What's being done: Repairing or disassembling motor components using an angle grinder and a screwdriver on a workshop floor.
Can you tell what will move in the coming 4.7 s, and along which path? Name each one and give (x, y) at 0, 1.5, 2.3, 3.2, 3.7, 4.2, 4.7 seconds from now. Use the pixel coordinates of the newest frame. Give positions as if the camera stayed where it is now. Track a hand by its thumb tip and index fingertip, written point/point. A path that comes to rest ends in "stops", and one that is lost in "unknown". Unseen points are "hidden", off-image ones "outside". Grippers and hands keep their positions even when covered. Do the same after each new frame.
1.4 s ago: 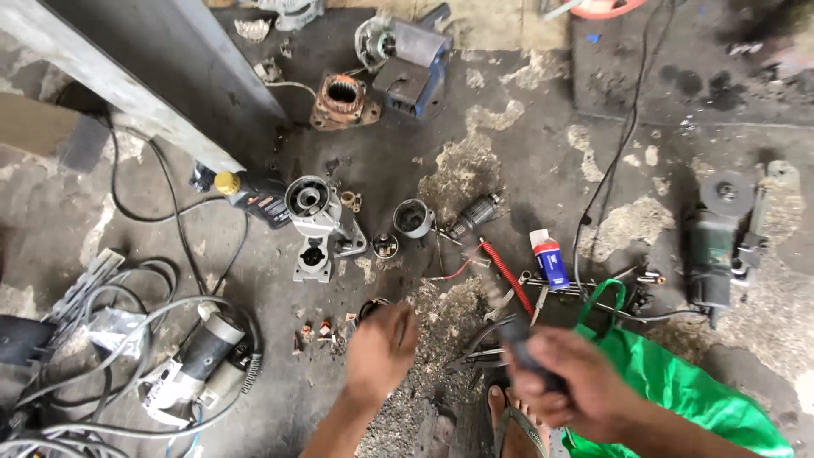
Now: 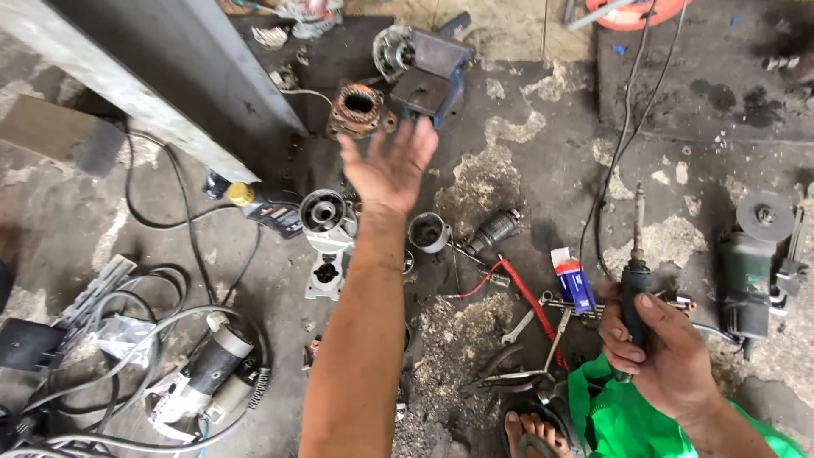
soldering iron with dark handle: (636, 280) (468, 377) (504, 364) (528, 348) (526, 359) (523, 353) (489, 375)
red spool of solder wire: hidden (323, 390) hidden hidden hidden hidden (401, 418)
round metal brush holder: hidden (376, 388) (367, 404) (328, 453) outside outside (336, 390)
flat gray-brown strip: hidden hidden outside hidden hidden (299, 417) (300, 410)
left hand: (336, 141)/(378, 131) (319, 379)/(321, 370) (382, 431)/(370, 421) (358, 450)/(345, 435) outside (349, 435)/(340, 430) (408, 410)/(387, 382)
right hand: (640, 302)/(603, 292) (482, 380)/(478, 380) (516, 376)/(517, 365) (544, 357)/(536, 357) (539, 369)/(533, 369) (541, 369)/(532, 354) (501, 385)/(501, 374)

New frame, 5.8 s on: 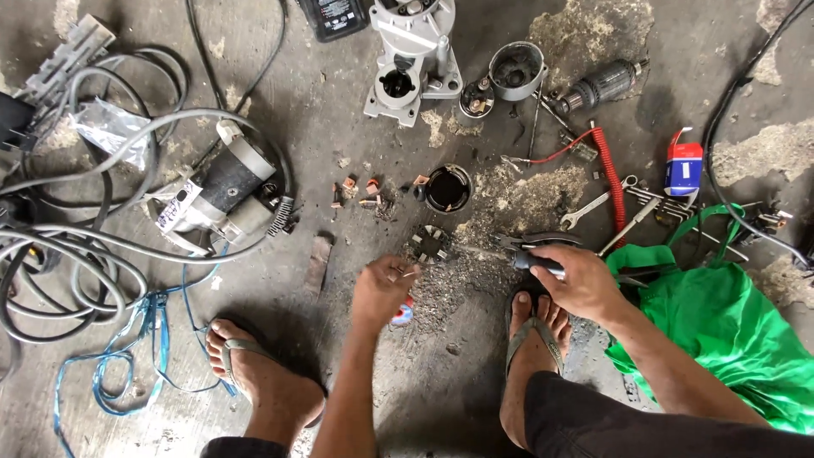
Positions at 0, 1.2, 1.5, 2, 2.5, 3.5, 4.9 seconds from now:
soldering iron with dark handle: (518, 260) (513, 256) (509, 255) (505, 242) (503, 224) stops
red spool of solder wire: (402, 310) (368, 291) (366, 286) (362, 276) hidden hidden (373, 278)
left hand: (417, 275)/(409, 272) (434, 262)/(413, 261) (417, 273)/(416, 276) (419, 254)/(422, 250) (422, 251)/(423, 248) (420, 249)/(423, 246) (427, 251)/(430, 246)
right hand: (540, 271)/(535, 256) (534, 267)/(529, 251) (529, 265)/(523, 248) (526, 250)/(523, 238) (519, 226)/(514, 214) (519, 218)/(511, 208) (518, 225)/(512, 211)

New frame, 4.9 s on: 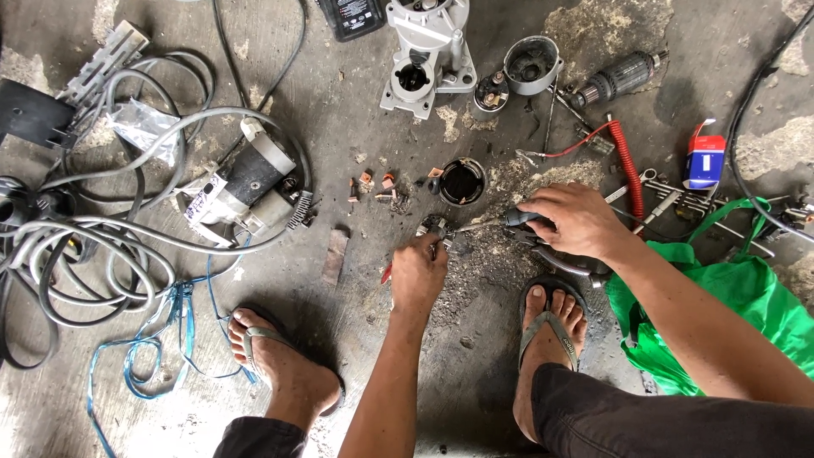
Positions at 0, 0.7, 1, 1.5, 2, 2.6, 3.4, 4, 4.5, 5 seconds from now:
soldering iron with dark handle: (511, 219) (513, 220) (516, 221) (545, 213) (556, 244) (510, 200) (528, 231) (520, 226) stops
dark-handled pliers: (557, 257) (557, 257) (557, 257) (557, 257) (557, 257) (557, 257) (557, 257) (620, 287) (710, 306) (659, 315)
green bag: (719, 318) (719, 318) (719, 318) (719, 318) (719, 318) (794, 369) outside stops
left hand: (439, 247)/(442, 243) (440, 247)/(443, 243) (440, 247)/(443, 242) (424, 247)/(423, 233) (565, 274)/(573, 259) (526, 227)/(537, 216) (519, 250)/(531, 259) (510, 250)/(529, 258) (508, 250)/(522, 248) (510, 252)/(526, 254)
right hand: (531, 223)/(525, 209) (535, 228)/(532, 217) (536, 230)/(532, 218) (566, 228)/(562, 207) (573, 286)/(577, 247) (648, 332)/(643, 294) (615, 324)/(619, 298) (577, 288)/(566, 248) (652, 278)/(644, 239) (607, 301)/(625, 255)

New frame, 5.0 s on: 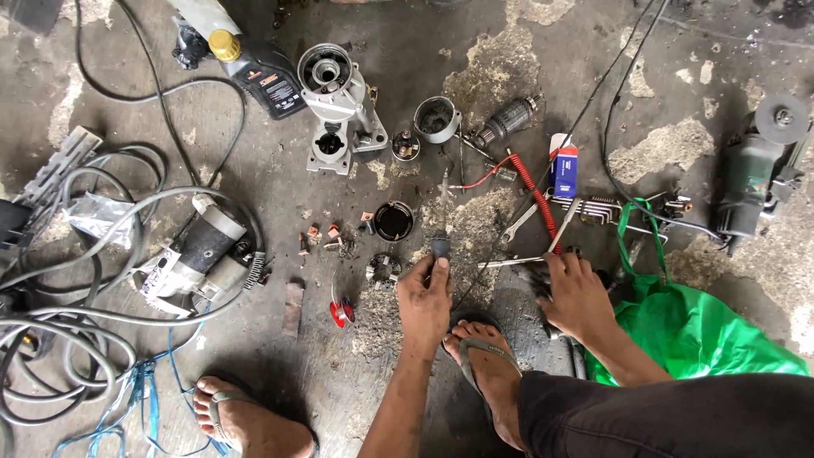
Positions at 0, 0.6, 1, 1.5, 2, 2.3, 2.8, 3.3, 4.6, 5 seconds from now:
soldering iron with dark handle: (440, 243) (455, 255) (458, 254) (458, 260) (460, 266) (466, 267) (467, 271) (467, 264) (471, 267) (474, 266)
dark-handled pliers: (539, 282) (532, 206) (524, 186) (515, 201) (517, 199) (518, 197) (522, 211) (513, 206) (531, 200) (540, 187)
left hand: (437, 263)/(452, 262) (454, 270)/(457, 259) (460, 272)/(464, 262) (456, 272)/(457, 273) (450, 281)/(472, 283) (450, 283)/(474, 287) (452, 286)/(475, 290) (467, 279)/(482, 285) (475, 290)/(462, 273) (476, 289)/(462, 272)
right hand: (544, 302)/(548, 258) (544, 222)/(529, 196) (526, 204)/(516, 179) (515, 208)/(507, 187) (519, 210)/(507, 188) (519, 209)/(505, 189) (525, 220)/(512, 198) (526, 220)/(516, 200) (534, 207)/(523, 185) (552, 193)/(530, 168)

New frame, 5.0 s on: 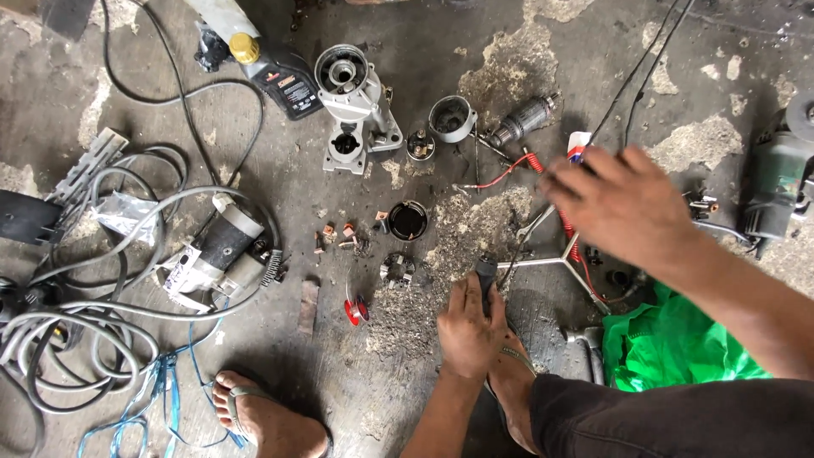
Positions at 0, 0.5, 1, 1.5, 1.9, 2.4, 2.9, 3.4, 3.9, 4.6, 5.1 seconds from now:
soldering iron with dark handle: (487, 266) (491, 267) (496, 271) (489, 264) (487, 264) (466, 270) (470, 259) (471, 257) (464, 249) (459, 241) (460, 242)
red spool of solder wire: (356, 310) (356, 310) (356, 310) (356, 310) (356, 310) (356, 310) (356, 310) (349, 294) (350, 313) (354, 308) (357, 307)
dark-handled pliers: (555, 186) (555, 187) (583, 156) (590, 194) (598, 179) (592, 265) (613, 281) stops
left hand: (488, 288)/(475, 272) (488, 288)/(476, 270) (492, 293)/(481, 271) (491, 288)/(481, 268) (491, 286)/(489, 275) (481, 287)/(488, 288) (441, 282)/(434, 263) (363, 276)/(363, 271) (399, 283)/(398, 280) (399, 283)/(400, 282) (403, 281)/(404, 282)
right hand: (568, 193)/(545, 167) (575, 199)/(553, 175) (626, 191)/(599, 179) (611, 216)/(592, 182) (595, 200)/(594, 170) (603, 280)/(614, 259) (485, 266)/(480, 273) (486, 261)/(484, 250) (480, 246)/(476, 239) (474, 240)/(469, 232) (474, 241)/(469, 231)

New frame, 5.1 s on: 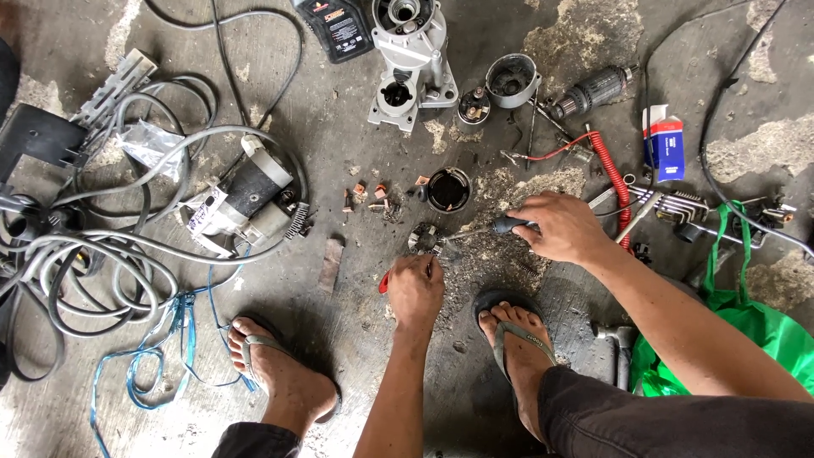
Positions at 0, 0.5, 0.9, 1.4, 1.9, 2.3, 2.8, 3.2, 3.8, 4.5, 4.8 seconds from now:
red spool of solder wire: (384, 282) (387, 281) (389, 280) (389, 280) (389, 280) (390, 280) hidden hidden hidden (387, 302) (387, 302)
left hand: (433, 260)/(434, 260) (434, 259)/(435, 258) (436, 259)/(436, 259) (436, 260)/(436, 259) (436, 257)/(437, 259) (438, 256)/(436, 259) (411, 268)/(404, 269) (419, 261)/(408, 231) (406, 247)/(403, 220) stops
right hand: (518, 226)/(512, 214) (516, 227)/(510, 211) (516, 227)/(511, 212) (517, 227)/(510, 212) (516, 230)/(510, 216) (519, 233)/(508, 217) (520, 232)/(512, 218) (518, 233)/(513, 218) (508, 240)/(505, 226) (508, 240)/(503, 225) (507, 232)/(503, 219)

